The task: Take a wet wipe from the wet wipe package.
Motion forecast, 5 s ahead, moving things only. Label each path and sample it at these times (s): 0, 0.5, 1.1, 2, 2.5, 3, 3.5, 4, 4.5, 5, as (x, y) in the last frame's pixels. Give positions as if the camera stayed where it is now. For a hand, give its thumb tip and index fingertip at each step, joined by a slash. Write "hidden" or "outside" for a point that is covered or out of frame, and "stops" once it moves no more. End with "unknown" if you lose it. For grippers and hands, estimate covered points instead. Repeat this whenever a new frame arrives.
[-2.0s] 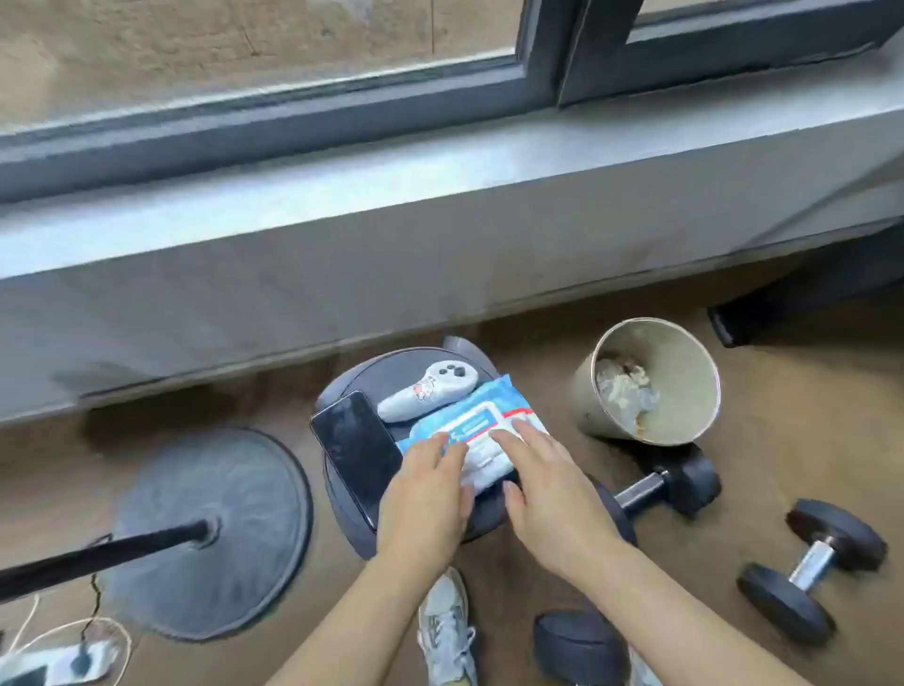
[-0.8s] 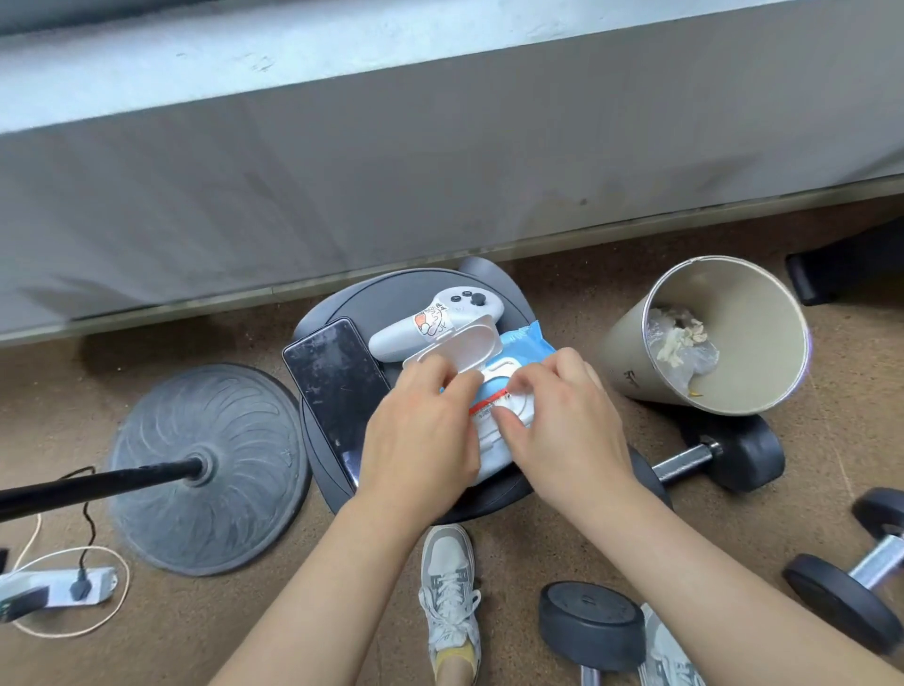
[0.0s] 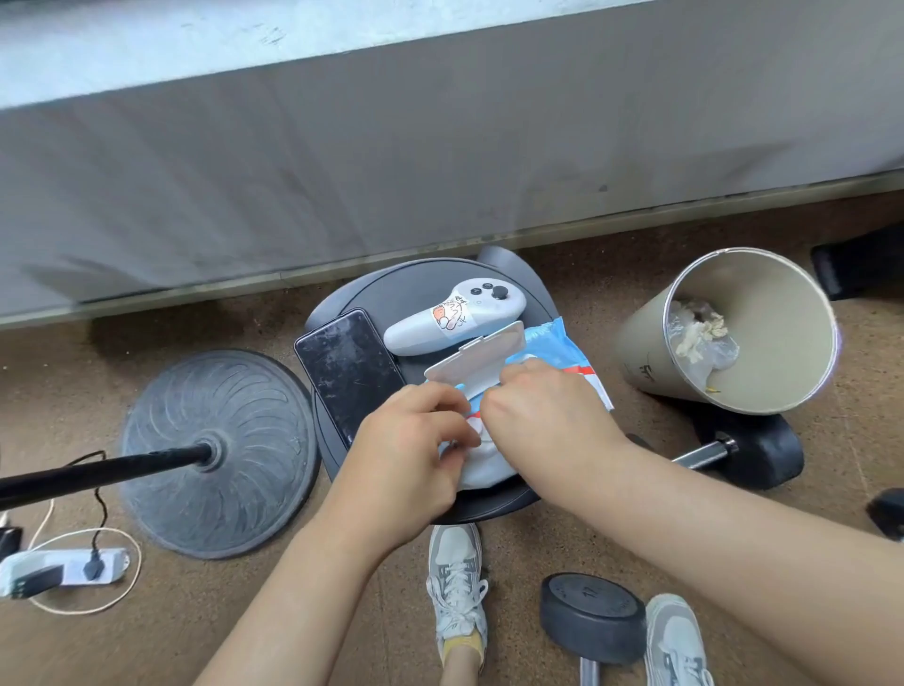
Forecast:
blue and white wet wipe package: (501, 405) (494, 406) (517, 405) (511, 424) (511, 424) (492, 421) (504, 422) (504, 422) (522, 414) (503, 413)
white wet wipe: hidden (494, 409) (526, 386) (513, 382) (501, 402) (457, 365) (465, 383) (546, 424) (639, 404) (469, 443)
left hand: (454, 452)/(474, 451) (457, 449)/(471, 450) (501, 399)/(496, 406) (519, 388)/(500, 389) (538, 415)/(496, 404) (426, 304)/(422, 325) (396, 333)/(415, 352) (447, 448)/(436, 421) (511, 381)/(531, 364) (457, 436)/(482, 429)
right hand: (505, 401)/(487, 400) (504, 392)/(511, 402) (540, 366)/(543, 374) (562, 353)/(550, 362) (539, 396)/(522, 398) (531, 423)/(525, 424) (517, 391)/(521, 387) (616, 381)/(592, 363) (653, 396)/(633, 383) (501, 418)/(484, 417)

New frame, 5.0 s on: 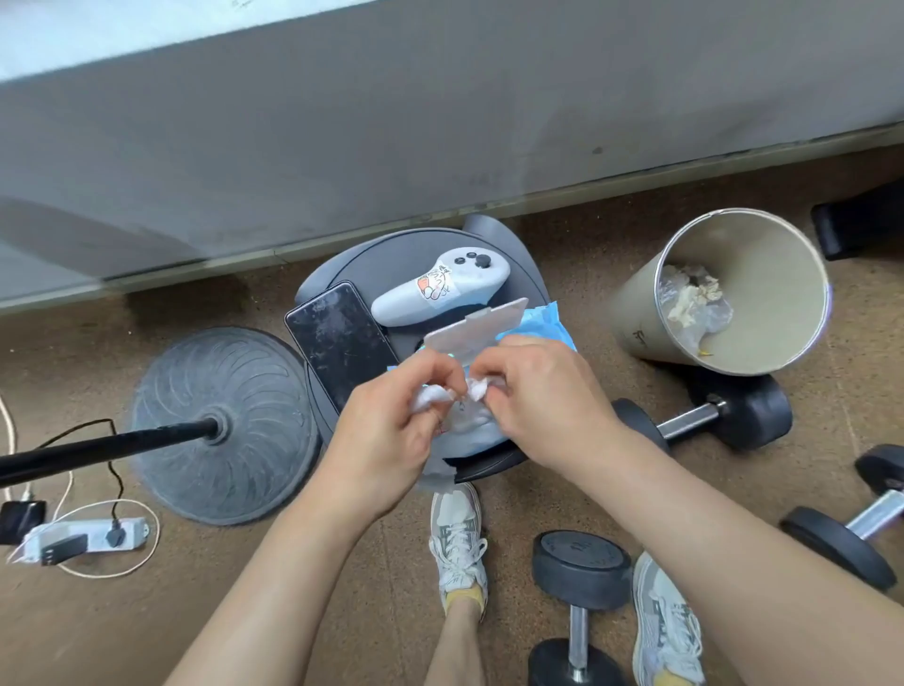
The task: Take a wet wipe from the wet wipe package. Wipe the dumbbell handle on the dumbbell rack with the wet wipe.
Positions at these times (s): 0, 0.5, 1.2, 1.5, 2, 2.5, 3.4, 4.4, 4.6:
blue and white wet wipe package: (487, 379) (480, 377) (483, 369) (481, 370) (440, 458) (440, 458) (440, 458) hidden hidden
white wet wipe: (455, 407) (442, 427) (444, 405) (345, 479) (573, 451) hidden hidden hidden hidden
left hand: (443, 402)/(465, 393) (446, 387)/(458, 388) (465, 412)/(479, 341) (480, 438)/(486, 342) (518, 338)/(519, 274) unknown
right hand: (486, 383)/(469, 383) (482, 392)/(478, 401) (539, 356)/(538, 308) (536, 434)/(519, 406) (562, 442)/(517, 394) unknown

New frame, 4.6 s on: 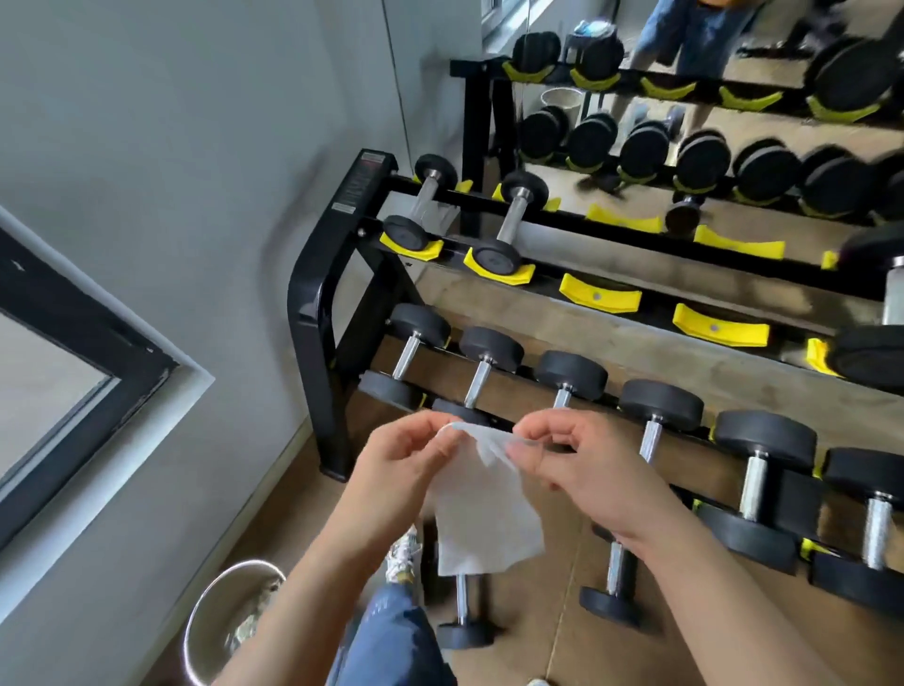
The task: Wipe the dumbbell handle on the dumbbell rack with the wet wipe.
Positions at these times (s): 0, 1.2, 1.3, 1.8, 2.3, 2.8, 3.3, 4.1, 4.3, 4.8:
white wet wipe: (483, 498) (442, 183) (421, 189) (407, 196) (414, 198) (418, 187) (428, 194) (428, 189) (410, 197) (416, 197)
left hand: (456, 428)/(472, 440) (426, 217)/(390, 202) (429, 222)/(395, 207) (418, 212)/(392, 213) (427, 230)/(413, 211) (410, 214)/(411, 203) (420, 193)/(420, 195) (421, 221)/(403, 209) (416, 217)/(404, 205) (415, 231)/(420, 225)
right hand: (503, 444)/(506, 446) (450, 172)/(439, 166) (435, 182)/(420, 174) (422, 201)/(412, 199) (422, 193)/(417, 187) (427, 182)/(424, 173) (434, 192)/(433, 182) (433, 184)/(427, 179) (418, 199)/(413, 199) (421, 195)/(417, 192)

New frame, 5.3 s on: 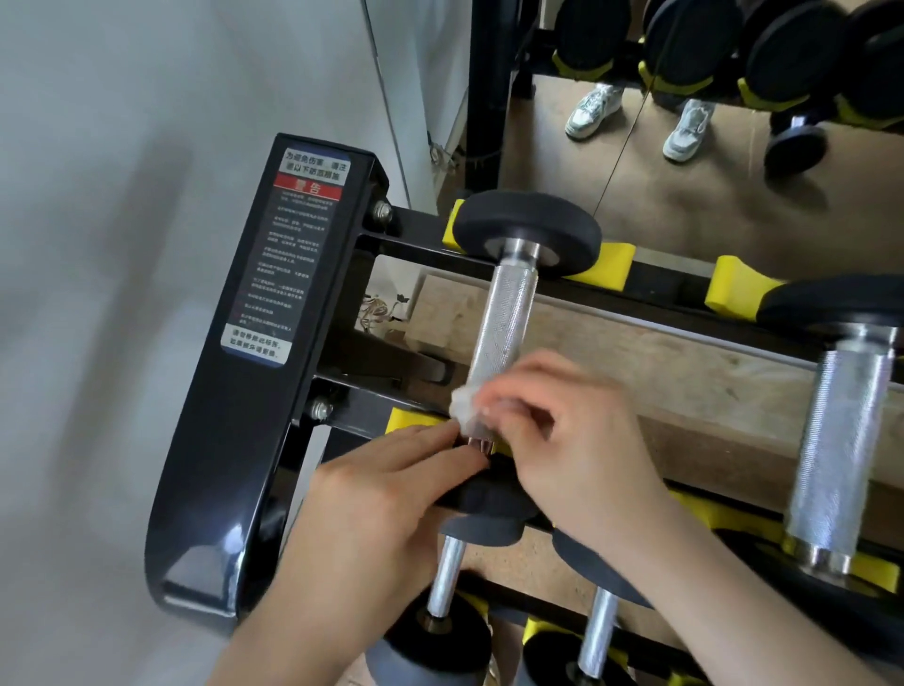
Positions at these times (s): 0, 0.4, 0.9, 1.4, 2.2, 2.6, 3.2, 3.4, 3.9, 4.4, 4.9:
white wet wipe: (470, 410) (493, 298) (521, 259) (486, 292) (473, 389) (447, 403) (492, 325) (501, 283) (468, 400) (494, 266) (520, 324)
small black dumbbell with chrome handle: (500, 345) (491, 350) (502, 348) (476, 351) (501, 348) (480, 339) (498, 349) (499, 353) (501, 349) (492, 353) (484, 348)
left hand: (435, 485)/(494, 448) (450, 492)/(478, 449) (531, 538)/(523, 497) (435, 494)/(465, 452) (440, 500)/(472, 528) (450, 487)/(466, 447) (476, 535)/(494, 456) (566, 516)/(476, 424) (568, 483)/(414, 429) (517, 507)/(433, 378) (491, 480)/(414, 408)
right hand: (494, 390)/(473, 395) (518, 304)/(493, 294) (549, 266)/(539, 262) (499, 291)/(490, 277) (493, 391)/(475, 390) (475, 391)/(443, 397) (523, 338)/(508, 321) (526, 286)/(513, 273) (490, 382)/(473, 388) (528, 271)/(514, 268) (515, 319)/(505, 324)

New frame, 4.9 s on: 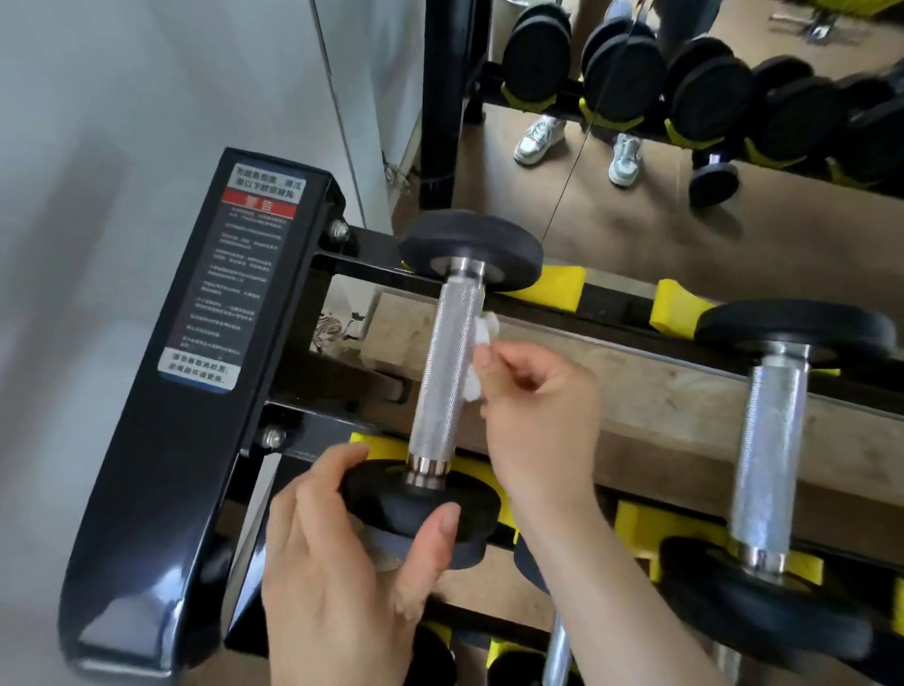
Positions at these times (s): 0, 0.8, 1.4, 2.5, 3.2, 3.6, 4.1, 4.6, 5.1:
white wet wipe: (482, 347) (416, 463) (477, 367) (506, 300) (450, 369) (488, 350) (461, 357) (445, 414) (430, 437)
small black dumbbell with chrome handle: (446, 371) (456, 372) (464, 382) (464, 382) (464, 382) (464, 377) (458, 372) (460, 372) (444, 366)
left hand: (458, 507)/(376, 435) (438, 521)/(373, 449) (455, 374)/(454, 351) (485, 301)/(490, 297) (454, 424)/(446, 381) (538, 516)/(398, 439) (502, 525)/(382, 412) (458, 537)/(469, 497) (397, 538)/(404, 465)
right hand: (476, 342)/(467, 346) (456, 475)/(451, 492) (492, 363)/(479, 345) (489, 308)/(497, 299) (459, 373)/(460, 358) (504, 356)/(483, 330) (484, 357)/(463, 352) (494, 395)/(468, 394) (474, 433)/(447, 435)

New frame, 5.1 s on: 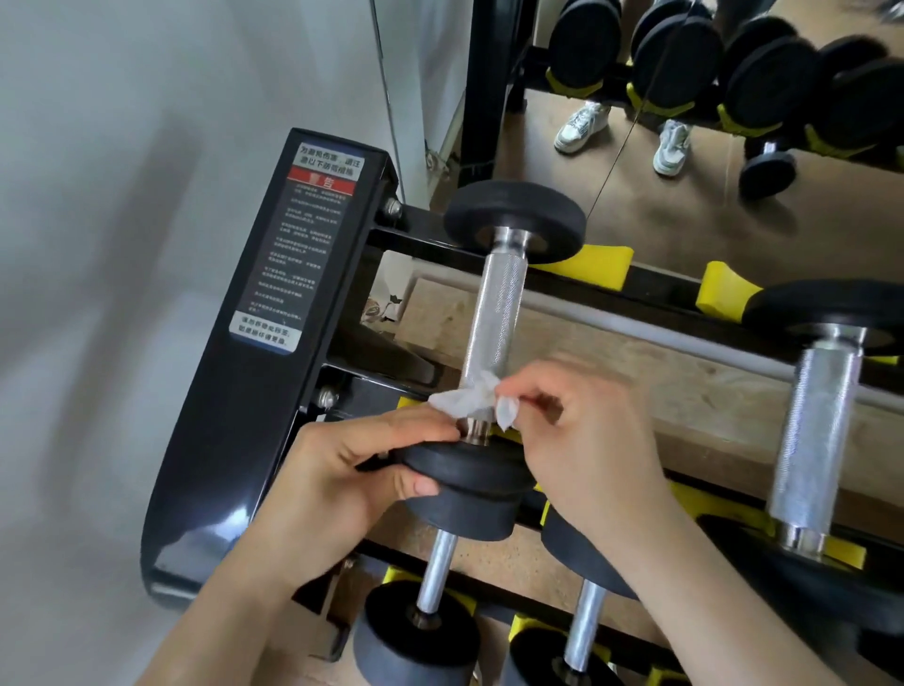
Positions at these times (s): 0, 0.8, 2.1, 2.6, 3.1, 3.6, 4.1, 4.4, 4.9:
white wet wipe: (476, 400) (469, 359) (488, 376) (481, 429) outside hidden hidden outside outside
small black dumbbell with chrome handle: (493, 334) (494, 340) (517, 348) (508, 344) (531, 349) stops
left hand: (446, 486)/(455, 420) (438, 466)/(445, 410) (541, 524)/(454, 397) (554, 483)/(411, 377) unknown
right hand: (518, 400)/(493, 399) (521, 367)/(505, 367) (517, 388)/(510, 394) (519, 434)/(494, 439) outside unknown

